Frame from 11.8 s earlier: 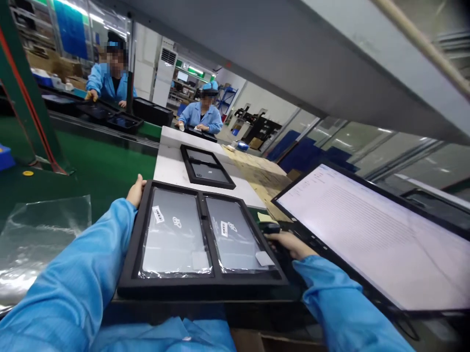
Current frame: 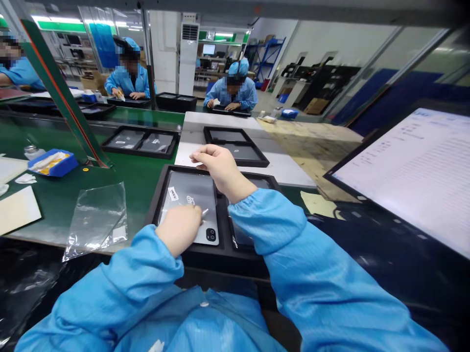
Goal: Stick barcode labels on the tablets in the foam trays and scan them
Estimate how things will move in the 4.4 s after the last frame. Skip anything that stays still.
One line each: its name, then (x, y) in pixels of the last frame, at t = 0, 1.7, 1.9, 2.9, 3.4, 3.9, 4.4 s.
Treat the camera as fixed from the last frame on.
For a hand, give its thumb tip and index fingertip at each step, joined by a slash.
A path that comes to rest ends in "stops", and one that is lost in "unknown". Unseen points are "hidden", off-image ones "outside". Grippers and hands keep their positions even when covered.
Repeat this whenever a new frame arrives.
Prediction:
silver tablet: (189, 200) (189, 200) (189, 200) (199, 194) (200, 195) (207, 200) (207, 200)
clear plastic film: (187, 194) (75, 181) (103, 215) (117, 198) stops
clear plastic film: (246, 215) (246, 215) (246, 215) (246, 215) (246, 215) (233, 201) (221, 187)
white barcode label: (173, 194) (177, 190) (190, 198) (216, 182) hidden hidden hidden
left hand: (200, 223)/(193, 219) (110, 224)/(104, 218) (118, 231)/(115, 228) (216, 206)/(210, 207) (210, 193)/(200, 197) unknown
right hand: (193, 156)/(196, 159) (181, 190)/(181, 188) (192, 193)/(183, 189) (218, 178)/(216, 177) (213, 177)/(211, 167) (326, 205)/(309, 205) (267, 202)/(273, 203)

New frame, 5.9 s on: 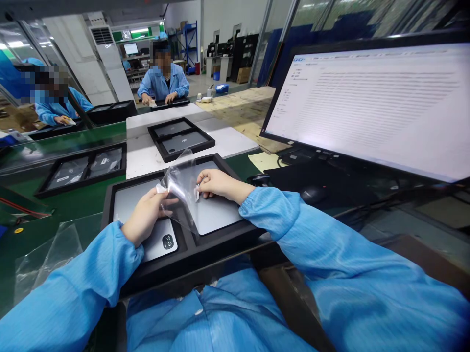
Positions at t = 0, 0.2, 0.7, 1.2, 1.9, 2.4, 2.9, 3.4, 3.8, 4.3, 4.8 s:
silver tablet: (211, 200) (211, 200) (211, 200) (211, 200) (211, 200) (211, 200) (211, 200) (211, 200) (211, 195) (203, 192) (205, 199)
clear plastic film: (181, 186) (182, 185) (191, 187) (187, 180) (180, 176) (165, 171) (112, 202) (55, 237) stops
white barcode label: (197, 193) (197, 194) (199, 191) (193, 191) (198, 194) (197, 191) (198, 192) (200, 175) (246, 149) (242, 166) hidden
left hand: (171, 191)/(172, 191) (172, 192)/(173, 192) (195, 207)/(187, 192) (202, 219)/(187, 191) (186, 212)/(186, 193) (171, 195)/(161, 179) unknown
right hand: (196, 193)/(198, 184) (198, 192)/(198, 184) (196, 191)/(197, 186) (191, 191)/(196, 186) (193, 195)/(196, 186) (198, 197)/(198, 186) (199, 198)/(198, 189) (203, 181)/(202, 180) (243, 152)/(245, 143) (242, 172)/(242, 148) (238, 176)/(237, 170)

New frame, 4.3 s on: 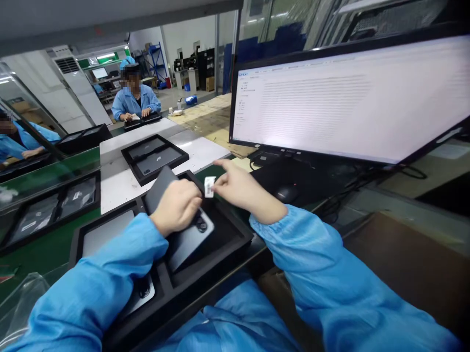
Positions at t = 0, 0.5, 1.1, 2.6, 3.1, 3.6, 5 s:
black foam tray: (158, 252) (158, 252) (145, 267) hidden hidden (145, 166) (153, 157)
silver tablet: (180, 217) (188, 219) (158, 160) stops
black foam tray with two tablets: (55, 208) (55, 208) (55, 208) (55, 208) (55, 208) (55, 208) (123, 187)
left hand: (201, 200)/(198, 207) (197, 225)/(197, 208) (71, 309)/(76, 310) (73, 238)/(88, 234) (79, 237)/(93, 233) (85, 235)/(98, 233) (23, 249)/(57, 236)
right hand: (211, 192)/(208, 167) (210, 195)/(208, 188) (211, 227)/(207, 222) unknown

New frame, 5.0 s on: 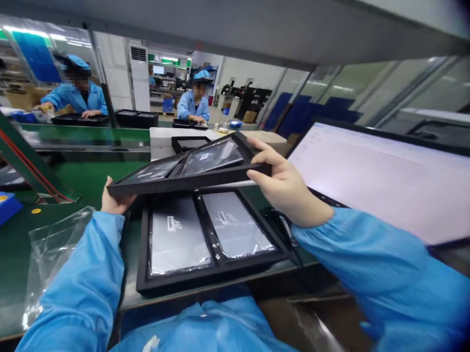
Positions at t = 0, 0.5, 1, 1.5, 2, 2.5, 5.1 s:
black foam tray with two tablets: (187, 166) (214, 220) (213, 228) (211, 228) (211, 227) (212, 226) (203, 217)
black handheld barcode scanner: (283, 223) (283, 223) (283, 223) (284, 223) (221, 245) (202, 252) (286, 214)
left hand: (104, 179)/(127, 181) (154, 249)/(149, 226) (155, 273)/(152, 264) (140, 192)/(145, 193) (146, 197)/(149, 198) (148, 196)/(149, 198) unknown
right hand: (245, 172)/(252, 170) (289, 251)/(290, 254) (288, 257)/(285, 250) (266, 215)/(273, 219) (212, 239)/(216, 257) (189, 243)/(198, 269) (268, 208)/(272, 210)

